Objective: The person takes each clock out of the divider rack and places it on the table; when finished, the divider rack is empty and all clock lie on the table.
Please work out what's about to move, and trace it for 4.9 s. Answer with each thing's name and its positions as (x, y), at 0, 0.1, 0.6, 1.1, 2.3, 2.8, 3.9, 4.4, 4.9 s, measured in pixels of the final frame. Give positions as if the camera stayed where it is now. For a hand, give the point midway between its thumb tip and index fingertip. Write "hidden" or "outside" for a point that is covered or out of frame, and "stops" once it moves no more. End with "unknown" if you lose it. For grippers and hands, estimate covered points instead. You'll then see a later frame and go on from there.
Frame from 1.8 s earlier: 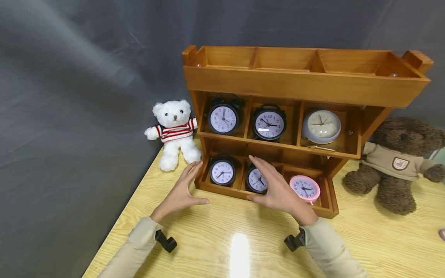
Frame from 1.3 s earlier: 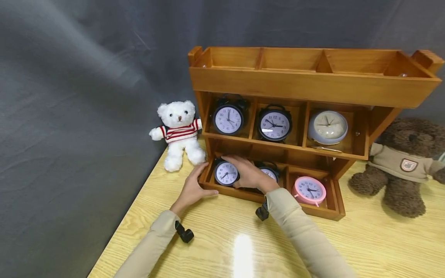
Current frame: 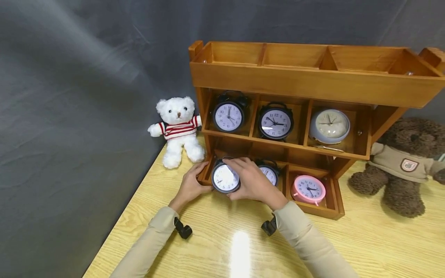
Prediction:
small black twin-bell alarm clock: (226, 177) (224, 182) (216, 208) (213, 216) stops
small black twin-bell alarm clock: (267, 175) (267, 175) (267, 175) (267, 175) (267, 175) (263, 177) (267, 171) (264, 192) (250, 220)
right hand: (231, 178) (230, 183) (221, 208) (218, 217) (249, 188) (264, 176) (268, 170) (263, 190) (251, 217)

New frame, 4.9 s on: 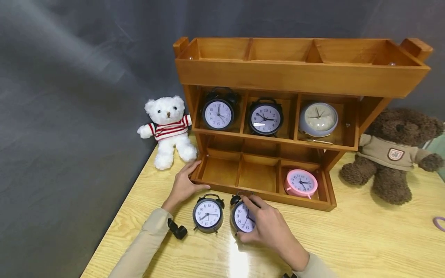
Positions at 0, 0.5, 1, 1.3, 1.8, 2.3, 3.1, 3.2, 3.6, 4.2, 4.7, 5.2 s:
pink alarm clock: (301, 183) (301, 183) (301, 183) (301, 183) (301, 183) (299, 181) (299, 177) (299, 177) (294, 198) (284, 227) (279, 228) (279, 228)
right hand: (245, 215) (243, 216) (242, 216) (241, 217) (285, 191) (302, 180) (300, 177) (300, 177) (294, 199) (282, 228) (277, 229) (276, 229)

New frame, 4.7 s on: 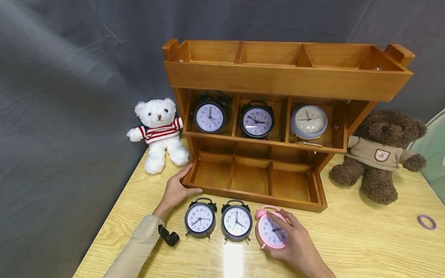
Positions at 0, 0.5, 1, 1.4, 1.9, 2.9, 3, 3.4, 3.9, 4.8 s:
round gray clock with gold stand: (309, 123) (309, 123) (309, 123) (309, 123) (309, 122) (314, 120) (321, 121) (335, 149) (334, 202) (316, 231)
right hand: (270, 231) (269, 231) (299, 193) (322, 145) (312, 128) (316, 126) (321, 126) (342, 156) (339, 212) (318, 237)

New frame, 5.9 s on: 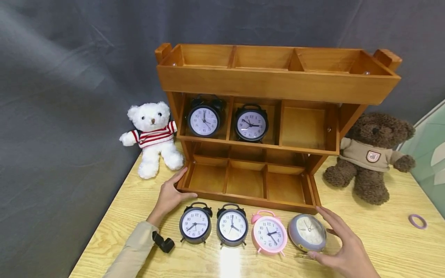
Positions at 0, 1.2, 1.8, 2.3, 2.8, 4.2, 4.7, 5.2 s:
large black twin-bell alarm clock: (251, 124) (252, 125) (249, 125) (248, 121) (260, 141) (368, 246) (360, 250) (355, 253)
right hand: (316, 230) (256, 123) (251, 123) (250, 120) (261, 139) (364, 240) unknown

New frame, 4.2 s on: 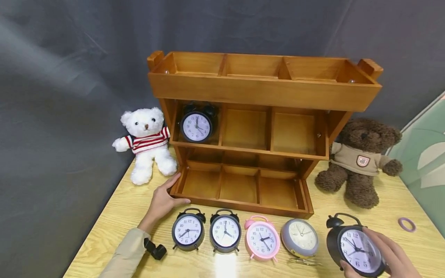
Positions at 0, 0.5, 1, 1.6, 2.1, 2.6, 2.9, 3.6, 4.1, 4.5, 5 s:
large black twin-bell alarm clock: (356, 249) (350, 253) (345, 256) (346, 257) (326, 256) stops
black twin-bell alarm clock: (197, 126) (197, 126) (197, 126) (197, 126) (197, 126) (197, 126) (197, 126) (198, 125) (213, 129) (275, 150) (353, 186)

